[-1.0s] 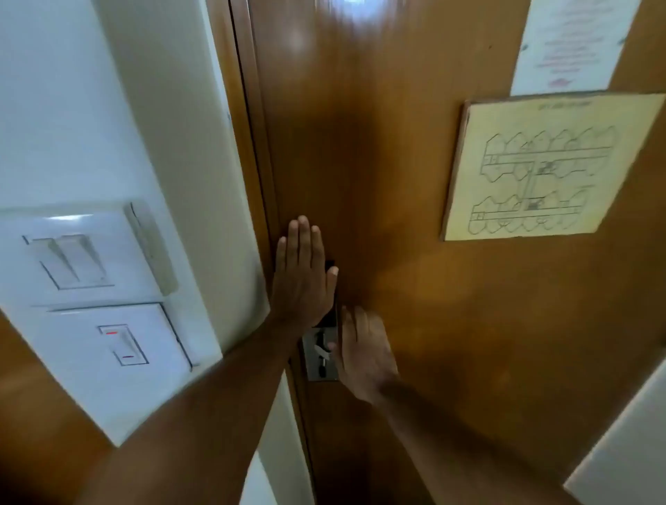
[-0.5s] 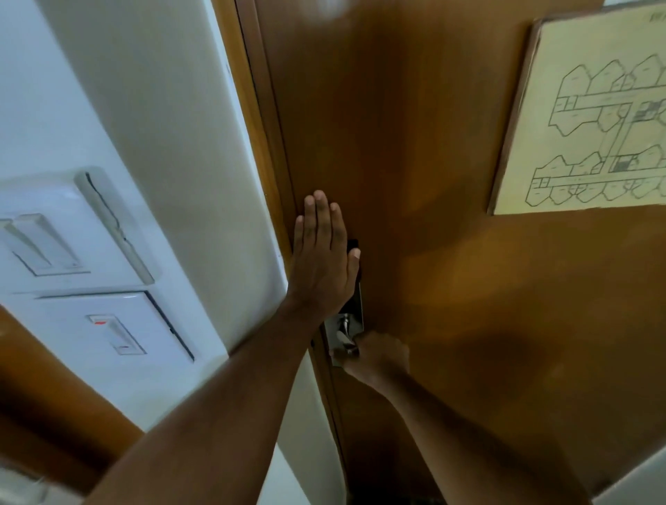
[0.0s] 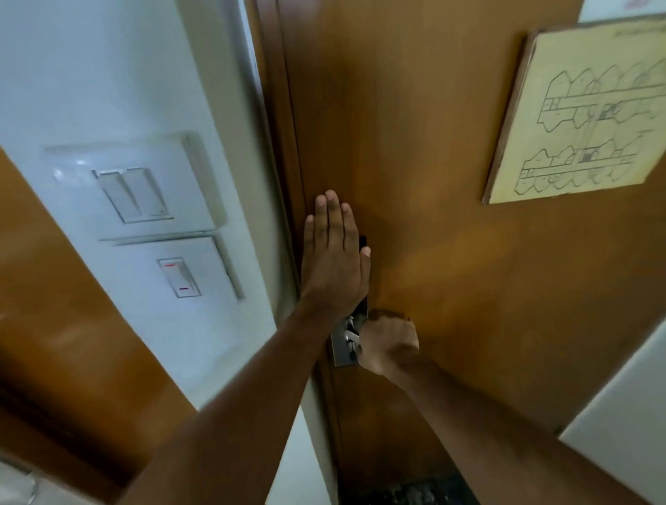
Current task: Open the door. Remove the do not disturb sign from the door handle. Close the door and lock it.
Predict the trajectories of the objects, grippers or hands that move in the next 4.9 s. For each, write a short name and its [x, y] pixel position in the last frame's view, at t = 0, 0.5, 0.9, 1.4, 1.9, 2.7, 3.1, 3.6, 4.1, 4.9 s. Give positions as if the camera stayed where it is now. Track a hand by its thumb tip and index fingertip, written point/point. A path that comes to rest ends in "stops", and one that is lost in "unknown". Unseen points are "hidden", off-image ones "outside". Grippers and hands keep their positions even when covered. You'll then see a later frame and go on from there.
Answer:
brown wooden door: [458, 250] [503, 291] [620, 413] outside outside outside outside outside outside [490, 258]
white do not disturb sign: hidden hidden outside outside outside hidden outside outside [355, 403] [260, 329]
left hand: [366, 245]/[339, 202] [352, 364]/[318, 296] outside outside outside outside outside [566, 474]/[590, 497] [318, 370]/[327, 374] [193, 313]/[206, 305]
right hand: [362, 342]/[368, 338] [424, 442]/[439, 396] outside unknown

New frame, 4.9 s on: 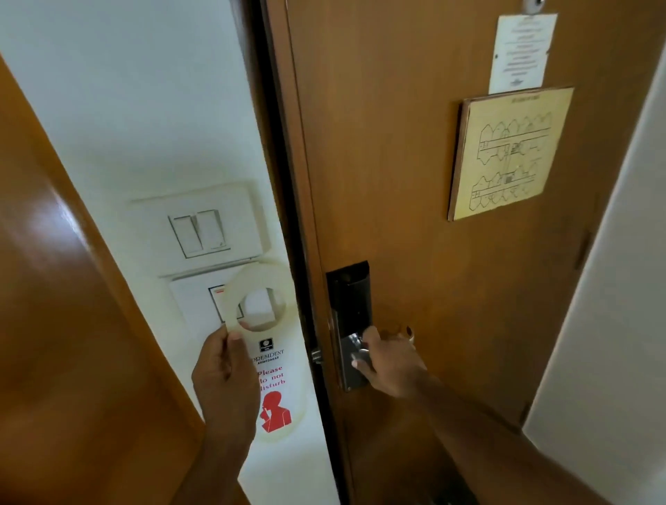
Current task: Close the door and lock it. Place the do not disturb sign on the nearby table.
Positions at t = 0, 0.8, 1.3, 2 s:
brown wooden door: [447, 260] [417, 264] stops
white do not disturb sign: [267, 356] [265, 350] [289, 359] outside
left hand: [234, 334]/[242, 327] [231, 336]/[246, 324] [257, 336]/[263, 325] outside/[652, 417]
right hand: [351, 356]/[364, 342] [332, 308]/[341, 322] [360, 333]/[355, 306] outside

